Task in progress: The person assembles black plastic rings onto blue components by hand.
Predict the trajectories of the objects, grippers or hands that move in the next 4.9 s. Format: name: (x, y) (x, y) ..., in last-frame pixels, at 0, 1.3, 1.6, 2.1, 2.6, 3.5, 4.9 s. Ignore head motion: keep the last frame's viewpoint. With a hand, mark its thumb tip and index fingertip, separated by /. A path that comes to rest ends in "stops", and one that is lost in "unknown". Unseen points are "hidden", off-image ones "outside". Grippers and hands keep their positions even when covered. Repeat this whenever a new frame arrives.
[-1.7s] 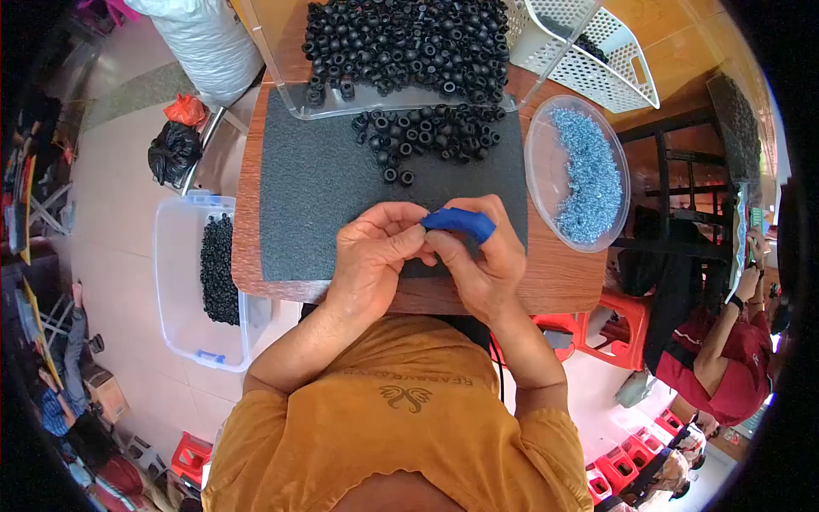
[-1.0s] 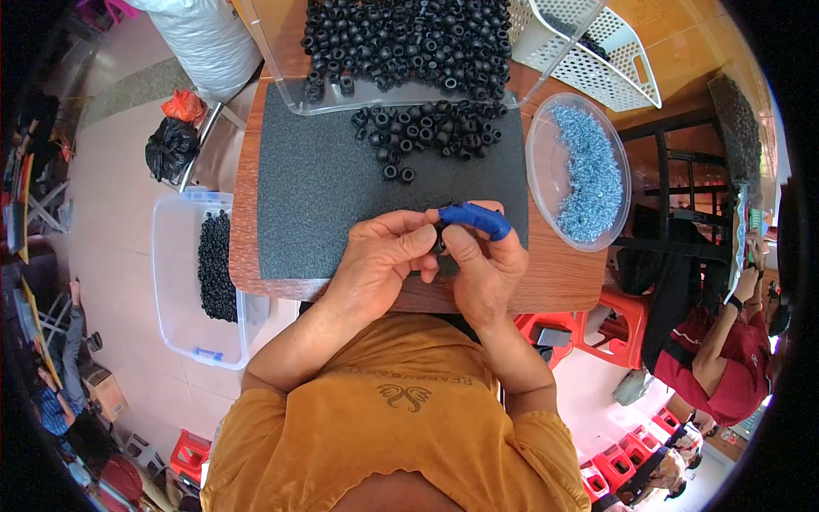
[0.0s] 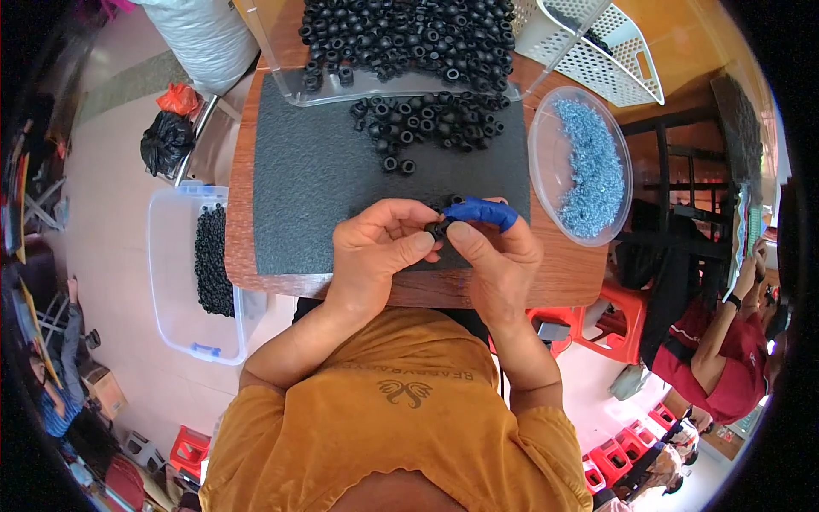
left hand: (429, 237)/(429, 213) (430, 240)/(430, 217) (428, 240)/(433, 217) (429, 242)/(434, 222) (429, 238)/(436, 229) (416, 226)/(423, 219) (423, 238)/(429, 233)
right hand: (458, 229)/(464, 215) (447, 236)/(455, 225) (446, 237)/(454, 229) (447, 240)/(455, 231) (452, 253)/(461, 232) (423, 249)/(440, 215) (430, 255)/(448, 244)

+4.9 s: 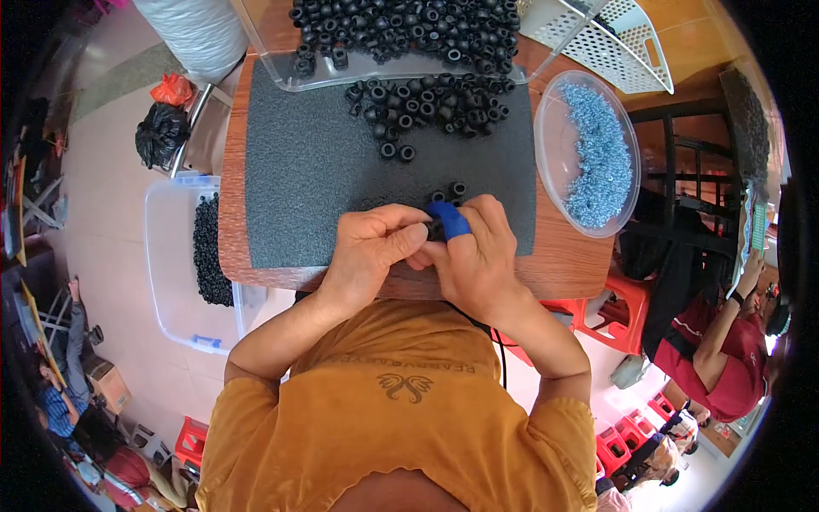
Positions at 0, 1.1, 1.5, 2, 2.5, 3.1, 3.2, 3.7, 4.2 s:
left hand: (424, 229)/(430, 222) (427, 238)/(425, 225) (429, 243)/(427, 228) (433, 245)/(430, 231) (427, 237)/(427, 230) (428, 234)/(424, 219) (436, 236)/(429, 220) (436, 237)/(435, 220) (426, 226)/(432, 216)
right hand: (431, 245)/(450, 234) (441, 249)/(449, 233) (449, 251)/(463, 253) (446, 250)/(463, 255) (434, 253)/(442, 224) (434, 250)/(455, 247) (436, 244)/(458, 243) (439, 232)/(453, 226) (447, 227)/(460, 210)

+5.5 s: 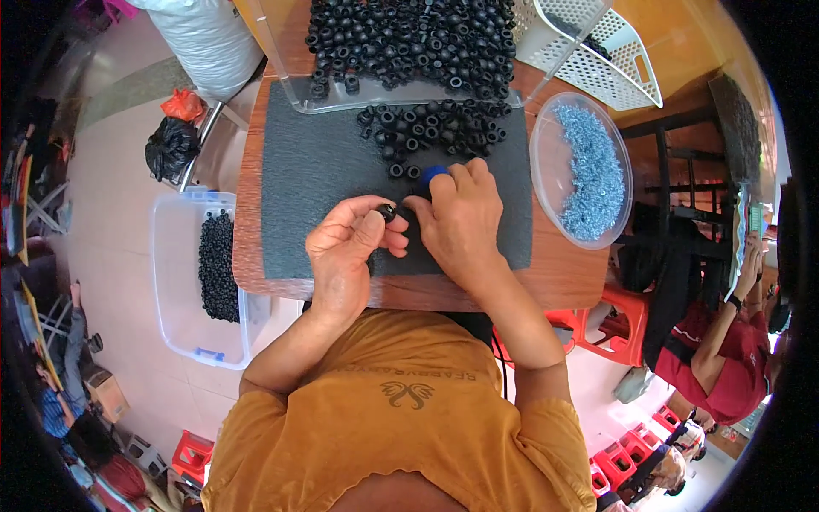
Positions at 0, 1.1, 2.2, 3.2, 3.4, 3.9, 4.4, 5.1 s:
black plastic ring piece: (385, 212) (380, 212) (411, 227) (434, 228) (436, 231) stops
left hand: (376, 211)/(387, 205) (370, 213)/(382, 205) (402, 228)/(411, 213) (424, 230)/(431, 219) (425, 231)/(432, 218) (425, 235)/(432, 224) stops
right hand: (419, 200)/(438, 196) (424, 205)/(426, 202) (436, 226)/(433, 213) (448, 219)/(448, 208) (450, 222)/(452, 210) (445, 229)/(450, 217) (453, 232)/(456, 219) (453, 233)/(459, 222)

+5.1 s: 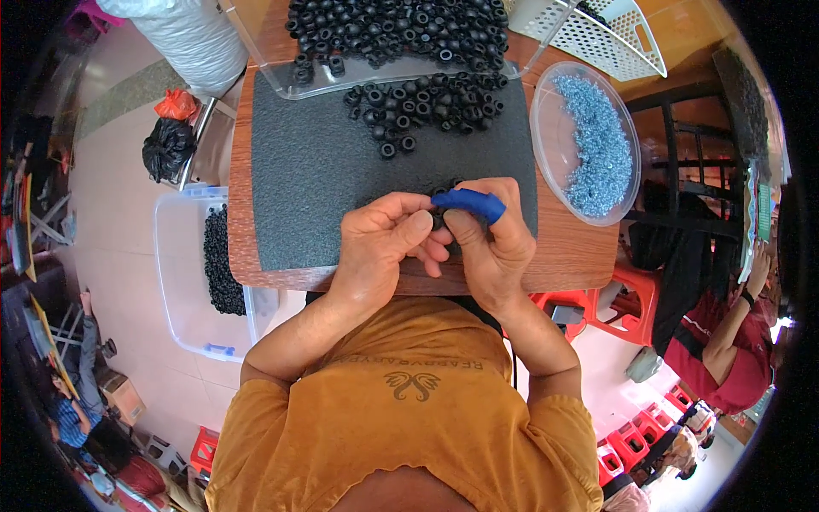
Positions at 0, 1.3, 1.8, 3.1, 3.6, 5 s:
left hand: (425, 212)/(436, 205) (425, 219)/(432, 218) (426, 211)/(432, 209) (429, 218)/(435, 234) (427, 217)/(430, 228) (426, 232)/(431, 226)
right hand: (452, 213)/(456, 201) (439, 242)/(447, 213) (432, 236)/(442, 202) (432, 247)/(451, 233) (439, 253)/(448, 246) (441, 252)/(454, 253)

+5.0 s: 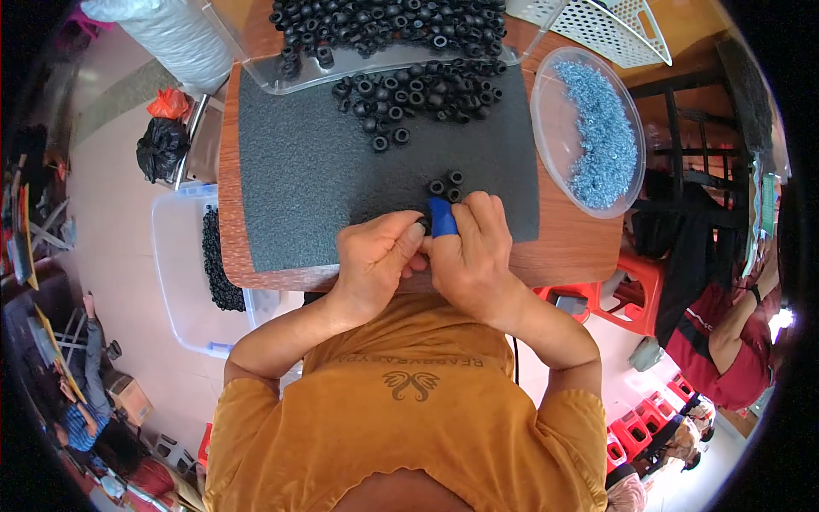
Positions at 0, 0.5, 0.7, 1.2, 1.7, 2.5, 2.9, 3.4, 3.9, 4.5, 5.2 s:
left hand: (421, 229)/(427, 222) (416, 225)/(422, 218) (413, 221)/(419, 214) (407, 224)/(423, 219) (401, 219)/(415, 213) (411, 220)/(425, 207) (409, 220)/(422, 201) (414, 218)/(423, 198) (416, 222)/(428, 204) (424, 226)/(430, 206) (425, 228)/(430, 210)
right hand: (437, 249)/(451, 251) (440, 254)/(443, 244) (436, 248)/(439, 239) (422, 233)/(444, 235) (422, 232)/(428, 208) (444, 220)/(443, 202) (445, 219)/(445, 201) (446, 221)/(448, 197) (451, 221)/(451, 198) stops

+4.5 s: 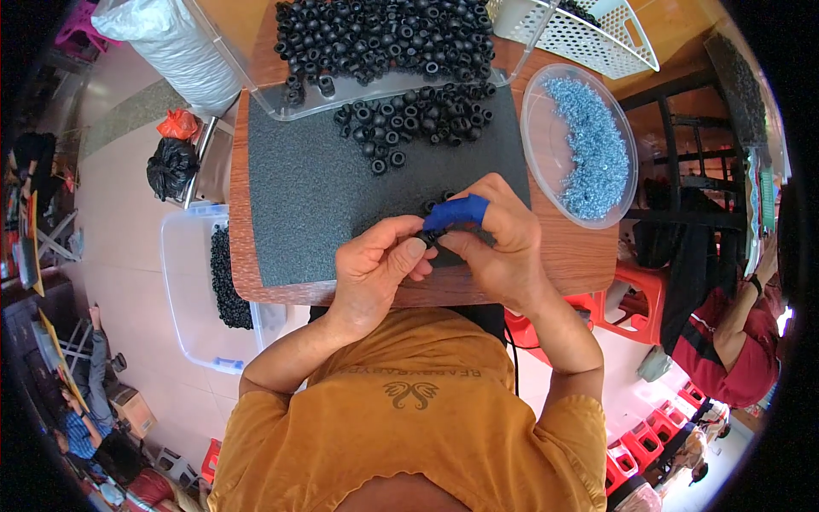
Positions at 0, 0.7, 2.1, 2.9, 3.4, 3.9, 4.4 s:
left hand: (419, 243)/(426, 224) (421, 245)/(426, 228) (414, 226)/(422, 224) (407, 224)/(425, 235) (412, 233)/(427, 232) (398, 226)/(412, 234) (417, 234)/(435, 233)
right hand: (450, 235)/(444, 221) (449, 239)/(444, 222) (426, 246)/(441, 235) (420, 245)/(435, 224) (418, 243)/(437, 221) (409, 240)/(427, 249) (425, 242)/(443, 219)

